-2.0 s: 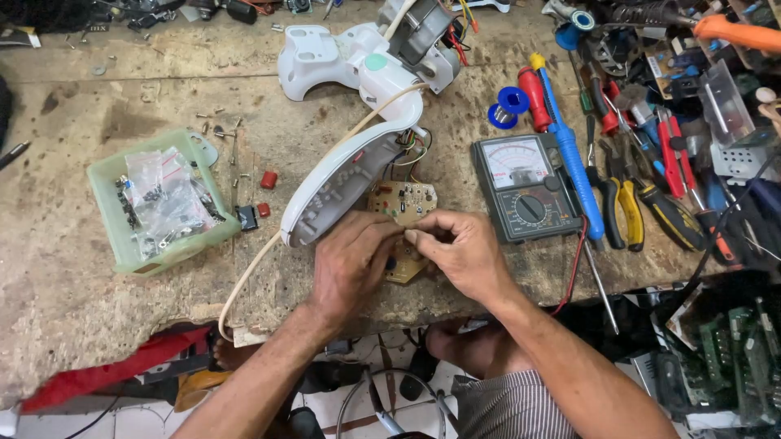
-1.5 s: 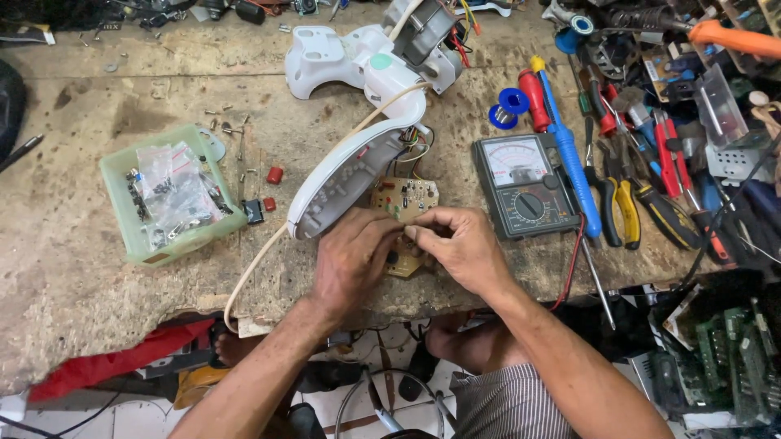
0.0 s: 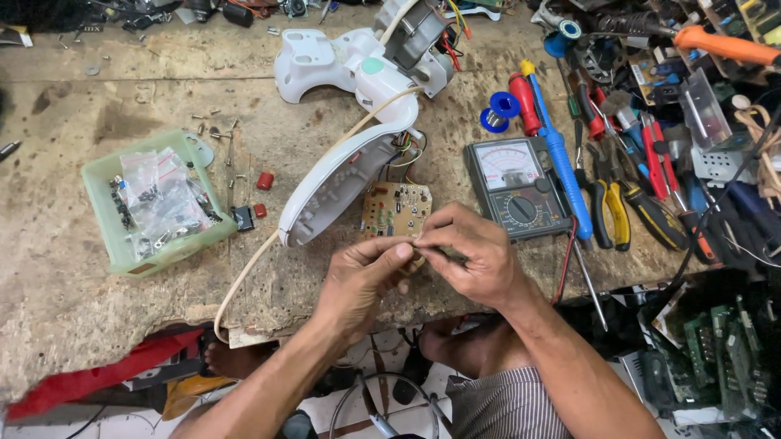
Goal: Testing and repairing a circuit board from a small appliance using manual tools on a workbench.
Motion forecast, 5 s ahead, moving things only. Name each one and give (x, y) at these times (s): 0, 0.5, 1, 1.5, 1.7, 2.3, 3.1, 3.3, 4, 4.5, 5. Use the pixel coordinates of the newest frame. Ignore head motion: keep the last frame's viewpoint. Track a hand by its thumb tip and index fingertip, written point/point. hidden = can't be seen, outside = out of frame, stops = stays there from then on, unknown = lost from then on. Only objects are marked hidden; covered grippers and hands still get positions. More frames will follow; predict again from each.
small black electronic component: (414, 245) (412, 246) (413, 247) (405, 244) hidden hidden (384, 236) (389, 239) (391, 236) (397, 245) (400, 246)
red utility knife: (654, 160) (654, 160) (654, 160) (654, 160) (654, 160) (659, 147) (680, 148) (709, 179) (462, 255) (447, 263) (448, 262)
left hand: (405, 250)/(412, 243) (405, 249)/(417, 243) (405, 250)/(414, 245) (400, 249)/(401, 240) (389, 254)/(389, 238) (376, 244)/(379, 229) (379, 246)/(380, 229) (384, 246)/(388, 229) (383, 245)/(389, 229) (389, 246)/(396, 233) (392, 246)/(397, 236)
right hand: (419, 247)/(414, 245) (419, 248)/(417, 246) (421, 252)/(419, 251) (509, 192)/(511, 188) (616, 179)/(616, 163) (636, 192)/(649, 172) (699, 163)/(703, 154) (723, 186)/(681, 158) (460, 266)/(441, 228) (449, 268)/(425, 245) (448, 268)/(425, 246)

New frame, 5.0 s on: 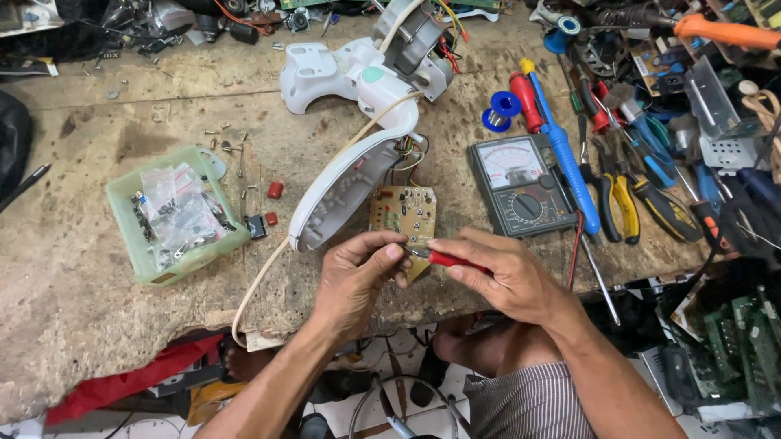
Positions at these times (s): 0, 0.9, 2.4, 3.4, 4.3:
left hand: (397, 247)/(402, 237) (402, 254)/(404, 242) (414, 255)/(413, 240) stops
right hand: (453, 267)/(430, 246) (455, 275)/(434, 254) (462, 276)/(441, 255) stops

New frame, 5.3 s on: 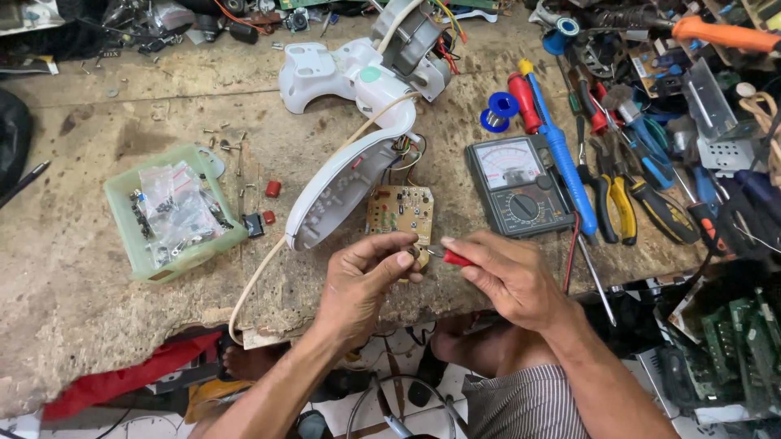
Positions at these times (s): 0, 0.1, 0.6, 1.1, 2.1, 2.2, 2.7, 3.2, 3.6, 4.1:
red utility knife: (458, 259) (458, 258) (450, 262) (458, 259) (451, 261) (454, 262) (447, 263) (457, 258) (471, 256) (457, 233)
right hand: (464, 269)/(444, 246) (467, 269)/(447, 249) (460, 271)/(438, 249) (469, 269)/(448, 247) (459, 272)/(440, 249) (460, 271)/(438, 246) (458, 271)/(434, 250) (463, 269)/(445, 242) (436, 265)/(437, 248) (454, 250)/(454, 220)

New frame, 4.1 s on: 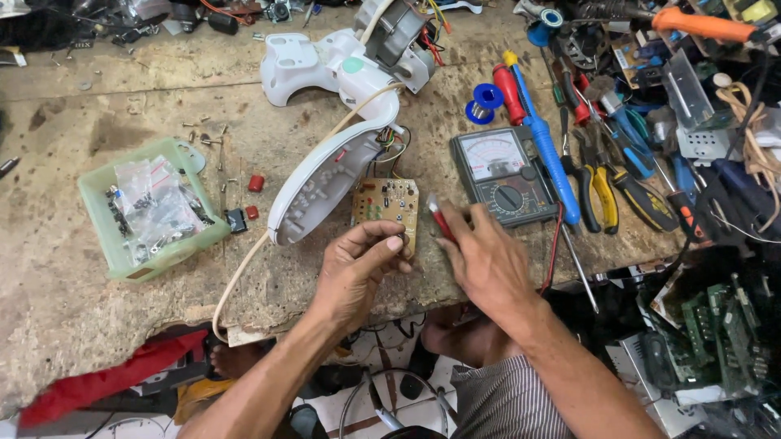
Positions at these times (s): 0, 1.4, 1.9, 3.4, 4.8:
red utility knife: (443, 224) (438, 219) (438, 219) (438, 219) (425, 252)
left hand: (401, 241)/(402, 229) (405, 248)/(414, 242) (405, 247)/(413, 241) (407, 233)/(419, 227) (389, 236)/(395, 222)
right hand: (441, 242)/(441, 211) (422, 253)/(414, 259) (421, 252)/(415, 257) (421, 236)/(423, 225) (432, 260)/(409, 236)

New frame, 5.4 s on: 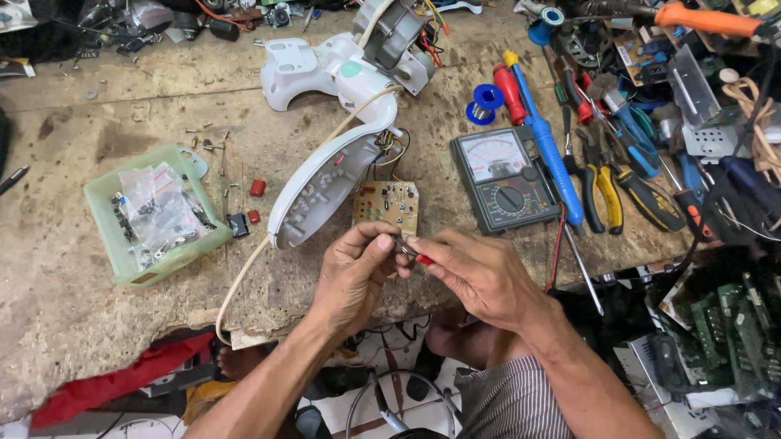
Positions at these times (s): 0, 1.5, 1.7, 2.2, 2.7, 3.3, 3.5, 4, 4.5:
right hand: (436, 261)/(408, 243) (428, 260)/(406, 236) (421, 261)/(402, 236) stops

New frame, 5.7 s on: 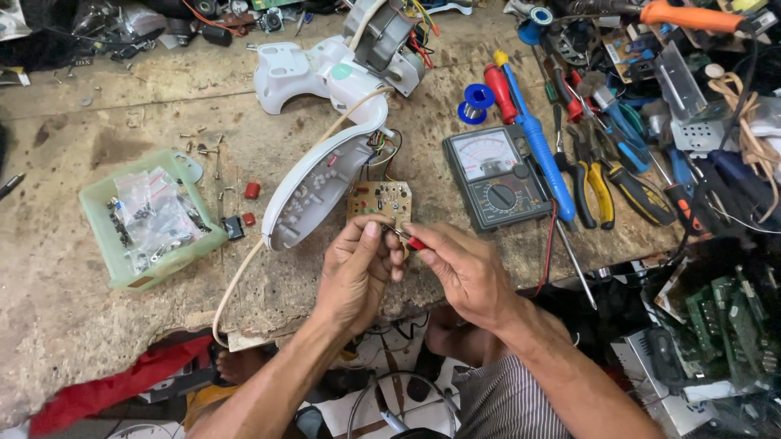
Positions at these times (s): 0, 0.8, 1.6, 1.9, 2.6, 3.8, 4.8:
red utility knife: (417, 244) (416, 241) (409, 245) (406, 244) (406, 247) (403, 247) (437, 228)
left hand: (374, 226)/(388, 222) (378, 227)/(387, 217) (376, 229)/(383, 217) (375, 230)/(382, 217) (378, 230)/(385, 218) (375, 223)/(385, 215) (367, 216)/(374, 209)
right hand: (422, 248)/(400, 224) (421, 244)/(403, 227) (406, 250)/(395, 229) (406, 253)/(395, 230) (404, 255)/(393, 232) (400, 252)/(390, 229) (427, 236)/(428, 215)

